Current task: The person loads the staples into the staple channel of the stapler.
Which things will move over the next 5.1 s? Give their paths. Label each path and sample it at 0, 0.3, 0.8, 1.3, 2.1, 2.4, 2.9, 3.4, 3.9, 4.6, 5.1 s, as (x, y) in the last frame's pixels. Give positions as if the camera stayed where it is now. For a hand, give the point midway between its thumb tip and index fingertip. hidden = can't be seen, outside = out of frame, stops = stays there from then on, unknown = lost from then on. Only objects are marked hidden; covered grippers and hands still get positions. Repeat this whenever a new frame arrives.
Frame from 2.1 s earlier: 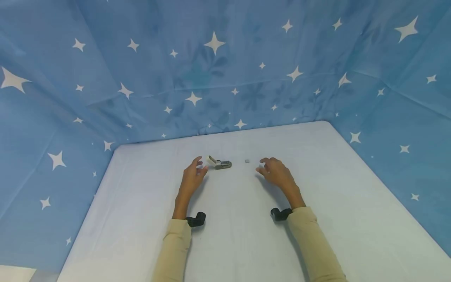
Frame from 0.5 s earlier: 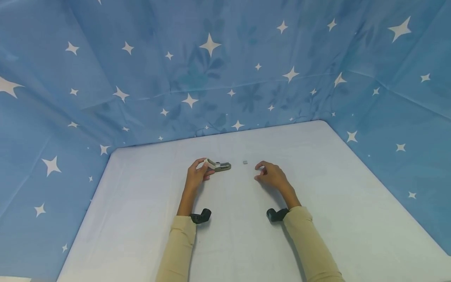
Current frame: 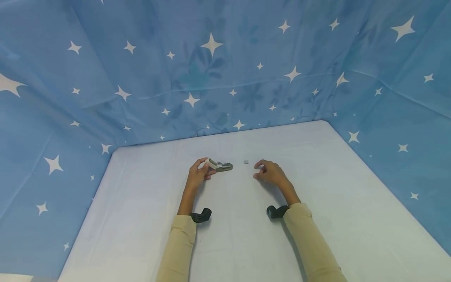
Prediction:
right hand: (259, 172) (257, 170) (255, 163) (252, 160) (250, 162) (250, 163) (251, 160) (252, 158) (251, 160) (249, 161) (244, 161)

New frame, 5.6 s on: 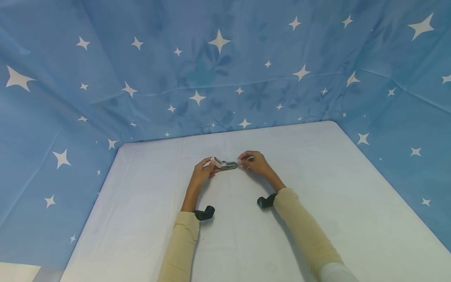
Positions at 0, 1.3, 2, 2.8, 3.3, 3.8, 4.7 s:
small silver strip of staples: (239, 161) (232, 162) (230, 163) stops
right hand: (242, 161) (235, 163) stops

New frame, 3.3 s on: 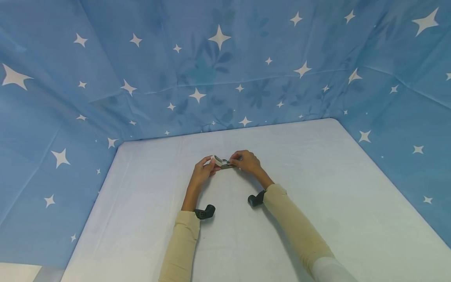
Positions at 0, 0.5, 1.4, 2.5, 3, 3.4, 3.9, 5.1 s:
left hand: (218, 158) (218, 158) (218, 157) (222, 161) (223, 164) (224, 163) (224, 160) (229, 160)

